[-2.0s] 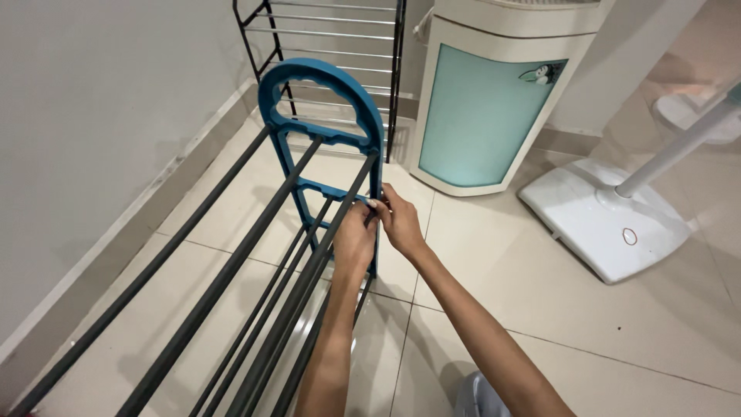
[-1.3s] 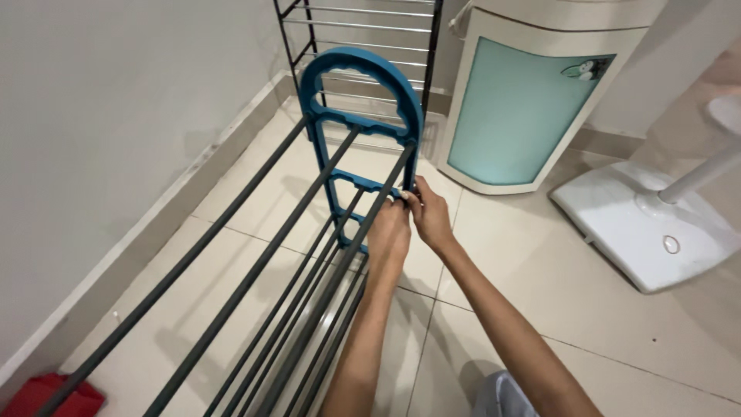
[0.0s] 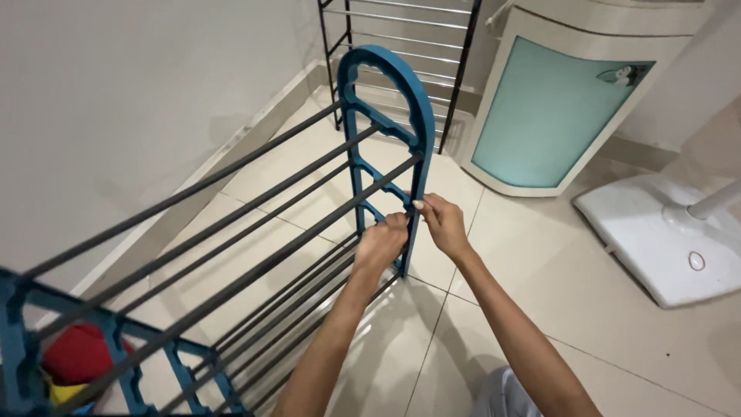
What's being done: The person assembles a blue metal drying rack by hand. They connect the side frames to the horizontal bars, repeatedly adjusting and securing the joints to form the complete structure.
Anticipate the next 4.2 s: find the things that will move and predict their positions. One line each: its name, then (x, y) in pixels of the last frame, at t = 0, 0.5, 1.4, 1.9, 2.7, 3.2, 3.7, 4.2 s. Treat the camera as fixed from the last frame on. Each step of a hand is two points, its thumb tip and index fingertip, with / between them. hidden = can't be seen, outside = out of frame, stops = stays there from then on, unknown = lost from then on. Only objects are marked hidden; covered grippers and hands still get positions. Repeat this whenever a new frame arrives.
blue rack with dark horizontal bars: (272, 272) (273, 265) (276, 269) (272, 270) (259, 277) (240, 267) (254, 286) (238, 286)
left hand: (395, 226)/(392, 226) (394, 227)/(389, 227) (398, 231)/(400, 225) (399, 238)/(386, 243) (322, 282)/(324, 271) (304, 267)/(300, 258) (288, 257)/(280, 242) (375, 276)/(376, 268)
right hand: (416, 201)/(410, 193) (414, 204)/(411, 201) (416, 207)/(408, 200) (409, 215)/(406, 202) (400, 185)/(397, 188) (386, 237)/(388, 223) (388, 238)/(383, 231) (398, 238)/(387, 239)

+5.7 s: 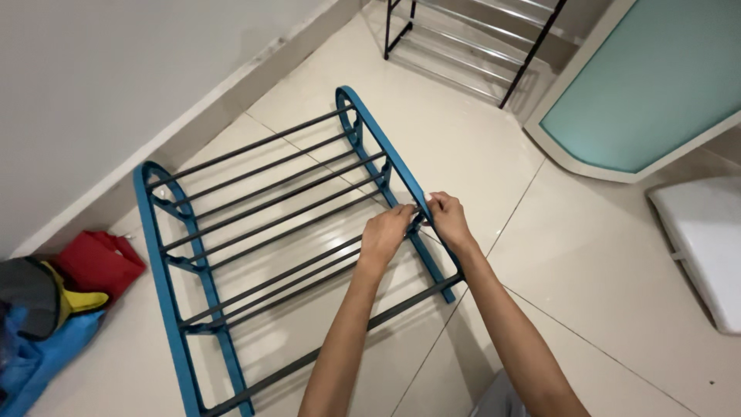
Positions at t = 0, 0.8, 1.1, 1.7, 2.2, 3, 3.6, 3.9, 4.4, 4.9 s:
blue rack with dark horizontal bars: (301, 249) (301, 247) (301, 243) (301, 236) (294, 236) (306, 239) stops
left hand: (404, 221)/(409, 213) (406, 214)/(412, 210) (410, 213)/(415, 210) (328, 252)/(333, 244) (160, 290)/(148, 266) (176, 289)/(168, 261) (181, 285)/(172, 262) (183, 284)/(173, 259) (186, 278)/(176, 257) (193, 272)/(178, 255)
right hand: (428, 197)/(420, 203) (424, 194)/(420, 195) (424, 193)/(420, 196) (400, 209)/(411, 182) (309, 271)/(300, 255) (219, 306)/(208, 306) (216, 310)/(206, 305) (225, 304)/(214, 303) (230, 300)/(212, 300) (226, 301)/(220, 297)

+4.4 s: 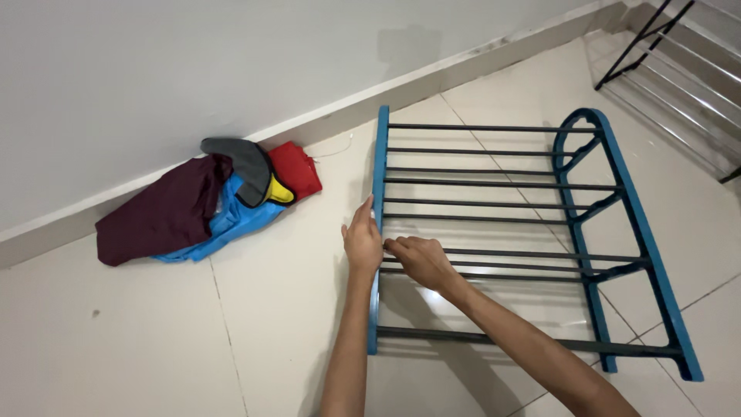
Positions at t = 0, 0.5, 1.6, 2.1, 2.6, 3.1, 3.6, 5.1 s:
blue rack with dark horizontal bars: (492, 229) (494, 231) (496, 266) (499, 283) (500, 286) (501, 288) (501, 286) (497, 276)
left hand: (372, 218)/(370, 197) (378, 216)/(372, 195) (379, 199)/(378, 181) (384, 212)/(383, 193) (384, 211)/(386, 198) (385, 209)/(388, 202) (385, 207)/(389, 200) (436, 223)/(435, 222)
right hand: (400, 254)/(388, 246) (396, 253)/(393, 247) (425, 223)/(421, 212) (410, 230)/(417, 231) (408, 234)/(408, 230) (410, 236)/(411, 234) (407, 234)/(405, 232) (616, 254)/(629, 229)

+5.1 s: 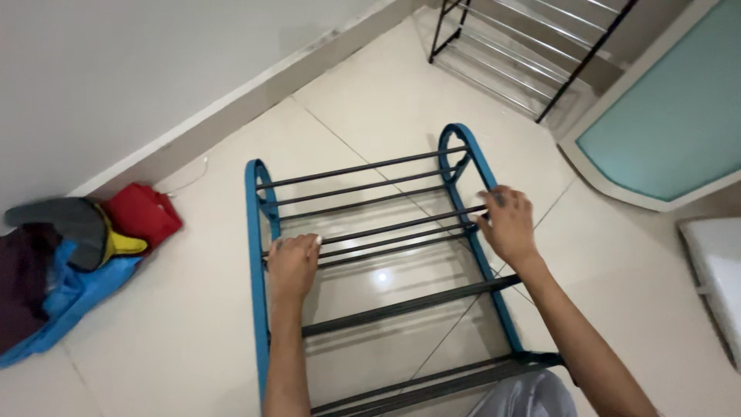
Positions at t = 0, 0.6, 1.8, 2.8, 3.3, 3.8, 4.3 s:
blue rack with dark horizontal bars: (388, 272) (379, 272) (382, 267) (381, 269) (383, 266) (374, 263) (373, 264)
left hand: (318, 241)/(317, 239) (472, 213)/(471, 209) (483, 211)/(483, 207) (410, 225)/(403, 223) (435, 214)/(435, 209) (468, 204)/(476, 202) (471, 202)/(474, 203)
right hand: (476, 220)/(480, 196) (482, 226)/(491, 192) (502, 205)/(498, 195) (477, 216)/(480, 192) (481, 210)/(493, 175) (496, 201)/(491, 182) (497, 200)/(493, 181)

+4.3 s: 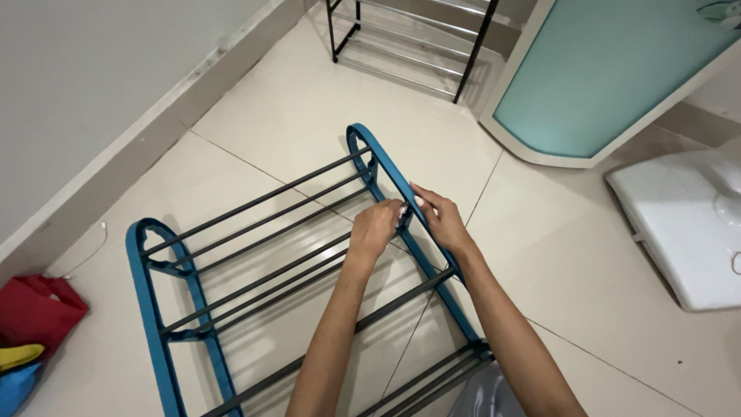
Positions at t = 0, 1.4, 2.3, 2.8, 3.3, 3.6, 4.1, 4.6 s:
blue rack with dark horizontal bars: (307, 301) (324, 293) (288, 202) (281, 198) stops
left hand: (394, 210)/(398, 209) (227, 320)/(199, 289) (201, 317)/(189, 283) (188, 301)/(184, 275) (192, 305)/(185, 273) (192, 299)/(180, 271) stops
right hand: (419, 201)/(411, 182) (325, 315)/(311, 275) (300, 214)/(306, 206) (246, 313)/(245, 305) (243, 315)/(244, 311) (243, 315)/(234, 315) (233, 320)/(230, 315) (232, 320)/(222, 318)

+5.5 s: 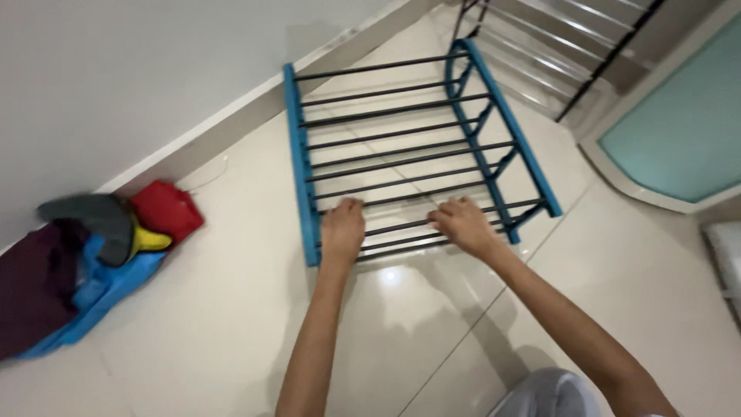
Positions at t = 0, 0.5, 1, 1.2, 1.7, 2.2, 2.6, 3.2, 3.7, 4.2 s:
left hand: (355, 213)/(359, 204) (504, 218)/(501, 213) (532, 209)/(527, 208) (526, 208)/(529, 207) (523, 210)/(528, 207) (529, 201)/(529, 206) (527, 208)/(530, 210) (499, 210)/(495, 206) (332, 183)/(325, 176) (316, 182)/(307, 175)
right hand: (435, 224)/(432, 217) (554, 187)/(528, 192) (550, 187)/(521, 192) (551, 186)/(523, 193) (548, 185)/(521, 192) (548, 185)/(523, 196) (551, 185)/(523, 192) (546, 183)/(531, 186) (529, 155)/(529, 173) (537, 161)/(536, 179)

